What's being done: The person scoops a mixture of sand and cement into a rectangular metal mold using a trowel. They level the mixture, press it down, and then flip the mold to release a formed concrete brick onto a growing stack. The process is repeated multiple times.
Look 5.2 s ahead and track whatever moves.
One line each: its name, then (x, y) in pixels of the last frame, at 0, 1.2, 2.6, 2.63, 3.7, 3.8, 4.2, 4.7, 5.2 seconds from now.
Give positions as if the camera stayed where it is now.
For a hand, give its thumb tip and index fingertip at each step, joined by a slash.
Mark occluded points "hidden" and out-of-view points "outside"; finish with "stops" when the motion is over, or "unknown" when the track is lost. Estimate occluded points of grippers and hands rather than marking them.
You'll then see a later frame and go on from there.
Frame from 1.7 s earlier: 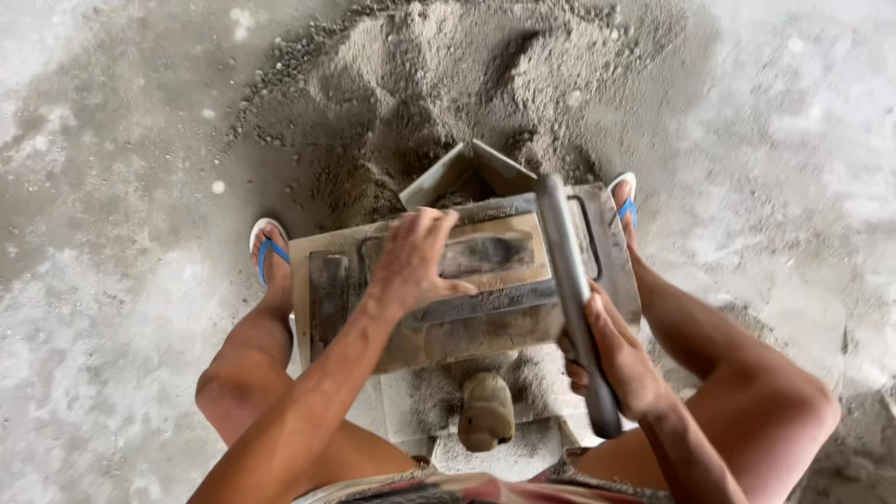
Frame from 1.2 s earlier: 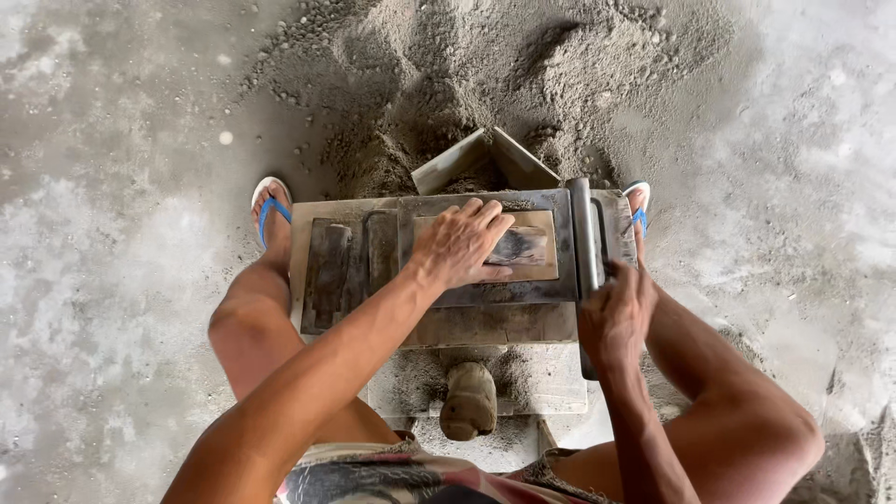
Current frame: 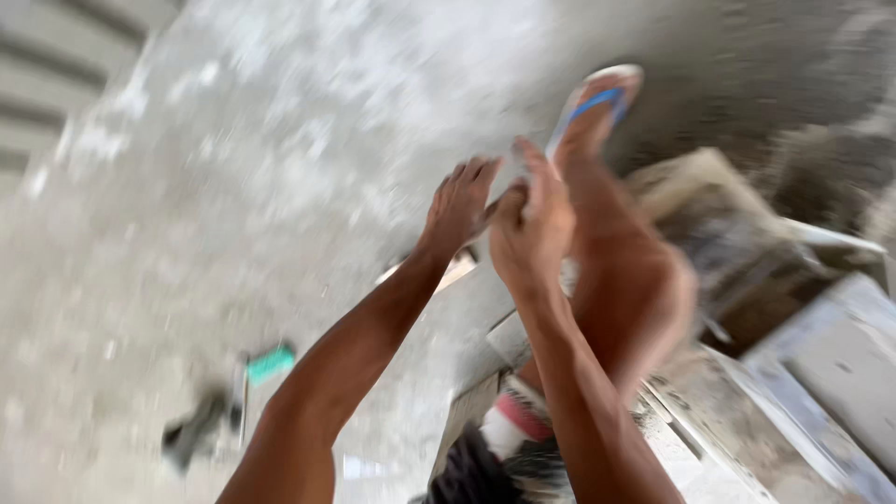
left hand: (507, 207)/(501, 172) outside outside outside outside (891, 282)/outside outside outside outside
right hand: (523, 192)/(522, 149) outside outside outside outside outside outside outside outside

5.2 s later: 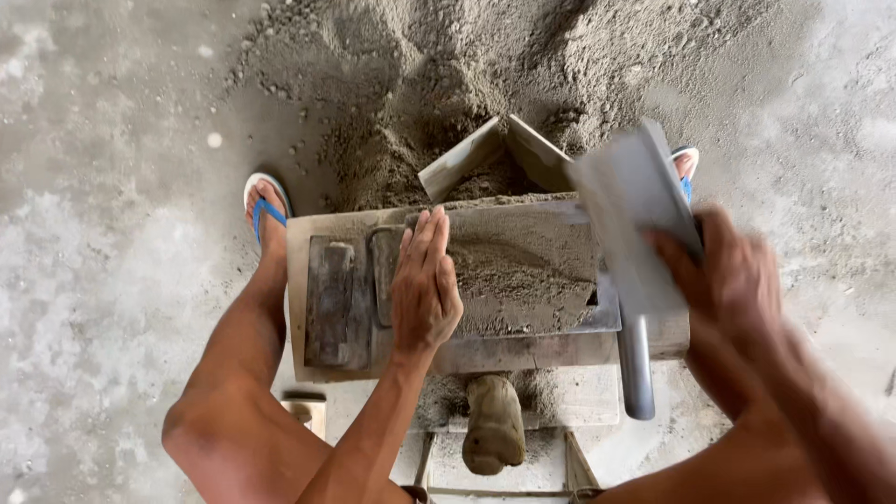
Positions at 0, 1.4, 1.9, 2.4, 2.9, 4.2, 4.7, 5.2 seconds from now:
flat metal scraper trowel: (637, 221) (656, 249) (545, 345) (525, 292) outside hidden hidden outside
dark metal press plate with handle: (337, 301) (337, 301) (337, 301) (337, 301) hidden (324, 308) (348, 293) (528, 283)
left hand: (445, 265)/(447, 225) (454, 263)/(455, 221) (456, 293)/(440, 248) (349, 250)/(420, 202) outside (352, 300)/(306, 313) (363, 293)/(321, 290) (561, 324)/(535, 278)
right hand: (651, 249)/(690, 246) (674, 268)/(707, 259) (593, 341)/(602, 323) (530, 302)/(535, 288) outside (412, 336)/(404, 311) (706, 337)/(718, 328) (672, 328)/(647, 330)

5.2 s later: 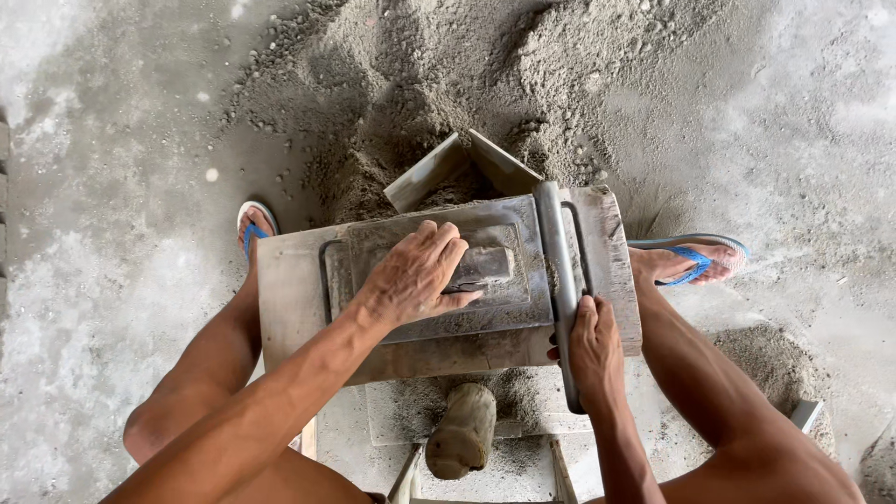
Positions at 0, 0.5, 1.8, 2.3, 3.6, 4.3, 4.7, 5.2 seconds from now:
steel pipe: (563, 297) (567, 313) (457, 315) (469, 330) (478, 312) (477, 330) (493, 318) (508, 343)
left hand: (480, 305)/(457, 264) (491, 304)/(468, 244) (418, 335)/(397, 250) (411, 332)/(386, 250) (421, 336)/(394, 253) (420, 341)/(394, 254) (418, 337)/(394, 254) (414, 331)/(391, 249)
right hand: (593, 305)/(580, 311) (593, 298)/(592, 283) (411, 320)/(441, 310) (426, 310)/(449, 335) (445, 310)/(457, 331) (429, 306)/(441, 343) (460, 311)/(469, 344) (473, 314)/(467, 351)

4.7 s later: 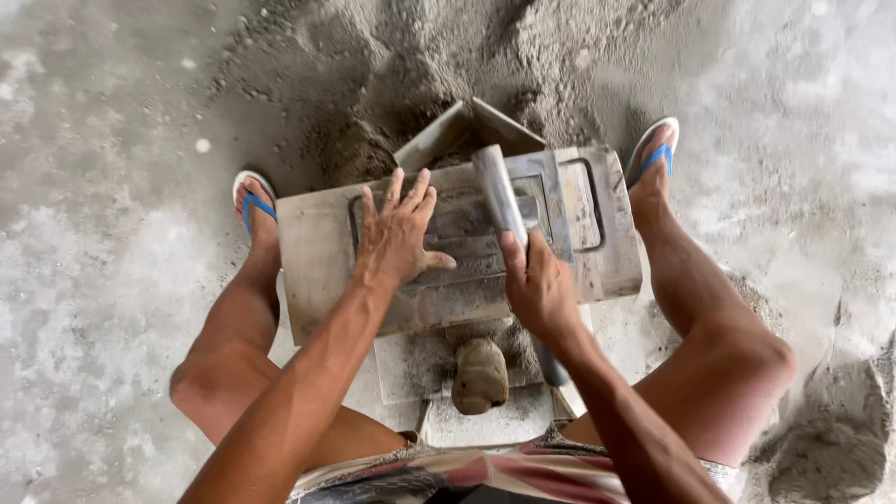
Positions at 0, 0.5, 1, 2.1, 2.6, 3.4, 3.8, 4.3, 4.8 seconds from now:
steel pipe: (521, 259) (535, 282) (617, 235) (600, 200) (606, 225) stops
dark metal press plate with handle: (469, 224) (469, 224) (469, 224) (462, 205) (496, 401) (495, 410) (495, 410) (502, 407) (499, 400)
rectangular metal brick mold: (473, 224) (473, 224) (472, 231) (464, 215) (498, 395) (494, 369) (482, 359) stops
left hand: (459, 275)/(433, 200) (458, 268)/(431, 194) (359, 192)/(366, 204) (380, 130)/(373, 156) (380, 344)/(387, 363) (405, 363)/(412, 376) (399, 345)/(399, 366) (504, 429)/(490, 412) (521, 460)/(495, 403)
right hand: (509, 242)/(510, 276) (519, 245)/(510, 282) (607, 221)/(625, 221) (585, 188)/(577, 210) (593, 361)/(564, 374) (587, 343)/(581, 363) (597, 356)/(590, 354) (589, 398)/(581, 381) (571, 381)/(564, 368)

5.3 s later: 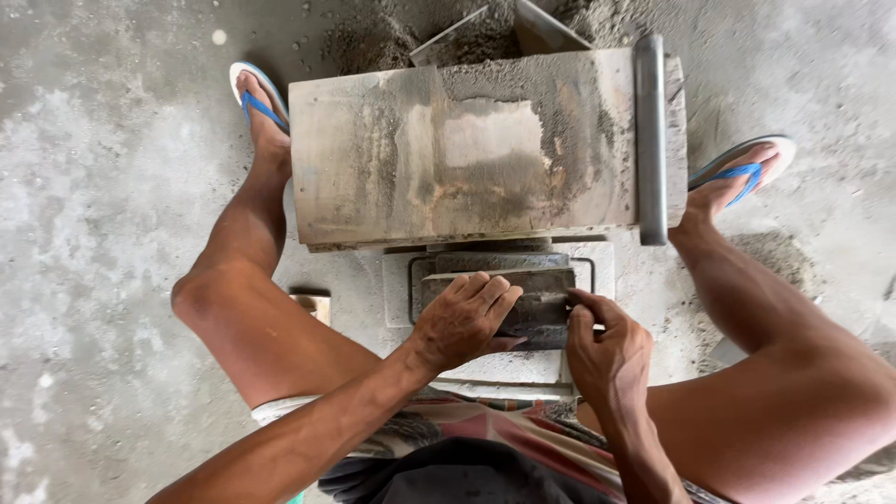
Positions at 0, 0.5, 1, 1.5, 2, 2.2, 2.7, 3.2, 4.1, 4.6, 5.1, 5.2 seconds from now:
dark metal press plate with handle: (504, 311) (343, 166) (343, 152) stops
gray concrete brick: (501, 283) (501, 283) (501, 283) (505, 311) (406, 108) hidden hidden hidden outside outside outside outside
left hand: (525, 352)/(518, 300) (375, 184)/(335, 160) (387, 182)/(381, 172) (398, 266)/(443, 284) (197, 84)/(300, 100) unknown
right hand: (580, 318)/(565, 303) (369, 143)/(352, 112) (520, 173)/(513, 161) (584, 295)/(560, 296) (481, 11)/(441, 56) unknown

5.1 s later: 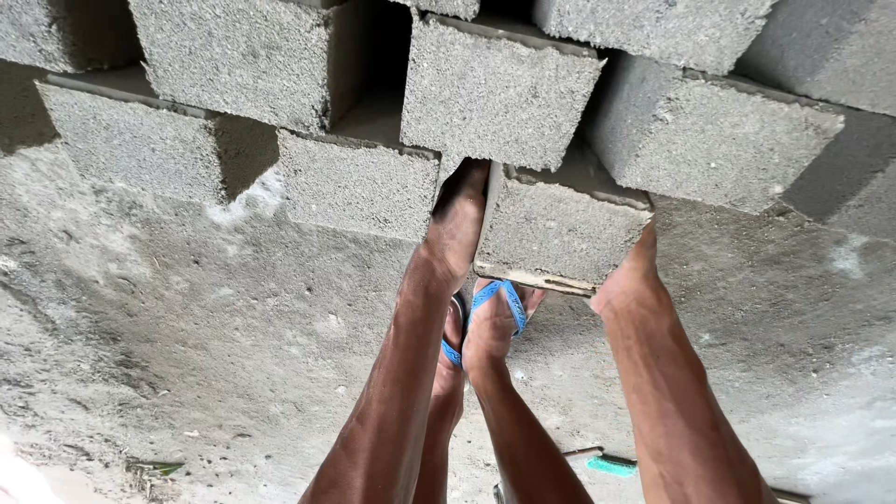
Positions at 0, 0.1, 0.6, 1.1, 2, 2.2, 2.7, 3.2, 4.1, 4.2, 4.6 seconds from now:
black rectangular base plate: (535, 279) (537, 278) (535, 273) hidden outside outside outside outside outside outside outside
left hand: (492, 176)/(510, 184) (496, 186)/(504, 183) (478, 212)/(471, 168) unknown
right hand: (656, 218)/(613, 254) (657, 217)/(615, 253) (582, 243)/(563, 226) unknown

